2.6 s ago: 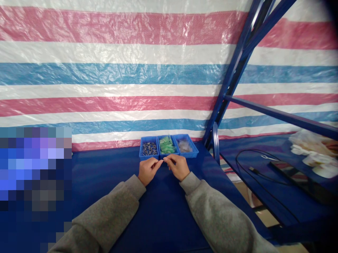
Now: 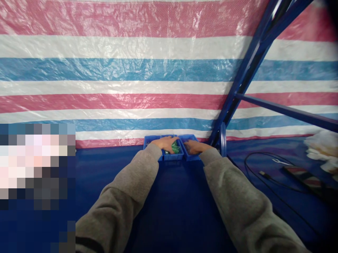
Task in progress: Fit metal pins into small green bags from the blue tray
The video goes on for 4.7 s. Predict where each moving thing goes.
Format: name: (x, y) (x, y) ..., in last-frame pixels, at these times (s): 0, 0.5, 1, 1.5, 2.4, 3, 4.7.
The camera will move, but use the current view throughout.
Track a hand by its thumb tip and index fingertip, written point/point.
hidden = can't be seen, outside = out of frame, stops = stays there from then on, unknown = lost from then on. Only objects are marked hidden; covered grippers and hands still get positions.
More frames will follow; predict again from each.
bunch of small green bags: (173, 148) (174, 147) (175, 143) (166, 154) (164, 175) (165, 175) (167, 184)
bunch of small clear bags: hidden hidden hidden (189, 142) (175, 168) (177, 170) (185, 179)
left hand: (174, 155)/(180, 139) (175, 153)/(176, 141) (177, 148)/(178, 140) (169, 157)/(167, 147) (166, 177)/(159, 164) (163, 177)/(164, 163) (173, 148)/(176, 147)
right hand: (190, 152)/(184, 147) (189, 151)/(185, 147) (188, 147)/(185, 143) (190, 141)/(187, 139) (173, 172)/(174, 158) (170, 183)/(171, 164) (186, 147)/(186, 147)

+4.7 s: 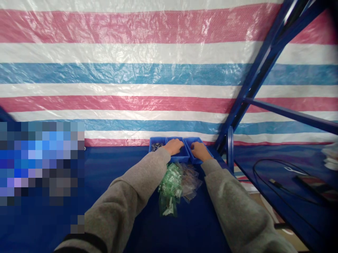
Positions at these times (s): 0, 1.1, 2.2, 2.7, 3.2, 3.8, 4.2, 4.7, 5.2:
blue plastic tray: (157, 147) (157, 147) (157, 147) (157, 147) (158, 149) (176, 153) (182, 161) (182, 163) (184, 159)
bunch of metal pins: (157, 147) (157, 147) (157, 147) (157, 147) (158, 150) (176, 155) (182, 166) (178, 169) (178, 175)
bunch of small green bags: (171, 185) (170, 188) (174, 185) (172, 183) (161, 181) stops
bunch of small clear bags: (190, 181) (187, 188) (190, 173) (190, 175) (190, 192) stops
left hand: (179, 150)/(182, 149) (169, 215)/(174, 176) (169, 184)/(170, 168) (164, 177)/(167, 168) (157, 160)/(157, 159) (171, 171)/(172, 168) (189, 185)/(170, 158) (190, 183)/(170, 157) (187, 182)/(169, 157)
right hand: (192, 149)/(192, 149) (183, 208)/(178, 172) (181, 188)/(179, 169) (177, 196)/(177, 172) unknown

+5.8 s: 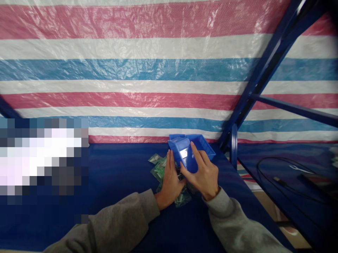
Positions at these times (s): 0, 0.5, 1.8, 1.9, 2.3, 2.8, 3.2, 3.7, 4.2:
blue plastic tray: (187, 155) (189, 154) (193, 148) (194, 148) (199, 149) (199, 149) (201, 148) (185, 150) (156, 138)
left hand: (188, 175)/(171, 153) (190, 175)/(172, 153) (187, 174)/(174, 153) (185, 172)/(177, 153) (187, 174)/(185, 160) (189, 178)/(185, 161) (178, 167)/(176, 153) (182, 168)/(187, 169) (156, 143)/(157, 141)
right hand: (185, 162)/(193, 144) (187, 159)/(196, 141) (193, 156)/(208, 139) (195, 155)/(211, 138) (201, 153)/(218, 138) (201, 153)/(219, 140) (207, 151)/(222, 139) (198, 150)/(196, 143) (197, 151)/(193, 148)

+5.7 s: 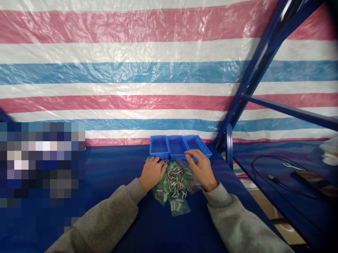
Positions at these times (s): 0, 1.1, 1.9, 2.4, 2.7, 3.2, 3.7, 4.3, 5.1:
bunch of small clear bags: (194, 181) (196, 176) (196, 174) (196, 174) (196, 174) (196, 174) (196, 174) (197, 173) (195, 171)
left hand: (167, 166)/(164, 164) (165, 165)/(163, 167) (164, 169)/(166, 163) (158, 164)/(162, 161) (158, 166)/(164, 163) (158, 170)/(168, 168) (157, 168)/(165, 168) (175, 197)/(177, 172) (176, 214)/(181, 179)
right hand: (188, 156)/(184, 154) (170, 215)/(172, 175) unknown

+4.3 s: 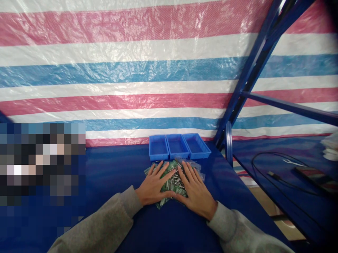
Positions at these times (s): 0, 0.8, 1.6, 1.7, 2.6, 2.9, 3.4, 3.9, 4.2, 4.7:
bunch of small green bags: (168, 183) (168, 181) (168, 180) (169, 180) (168, 178) (168, 178) (170, 176) (171, 176) (173, 179) (170, 179)
left hand: (174, 196)/(176, 171) (176, 212)/(180, 178) (174, 194)/(176, 172) (174, 192)/(174, 170) (172, 187)/(170, 167) (171, 188)/(168, 167) (172, 185)/(175, 170) (171, 183)/(172, 168) (170, 183)/(171, 165) (176, 208)/(177, 181)
right hand: (175, 194)/(178, 167) (183, 190)/(183, 168) (183, 195)/(180, 172) (183, 194)/(180, 172) (182, 191)/(182, 169) (182, 191)/(182, 169) (181, 188)/(181, 168) (183, 187)/(184, 167) (189, 186)/(187, 166) (182, 192)/(180, 170)

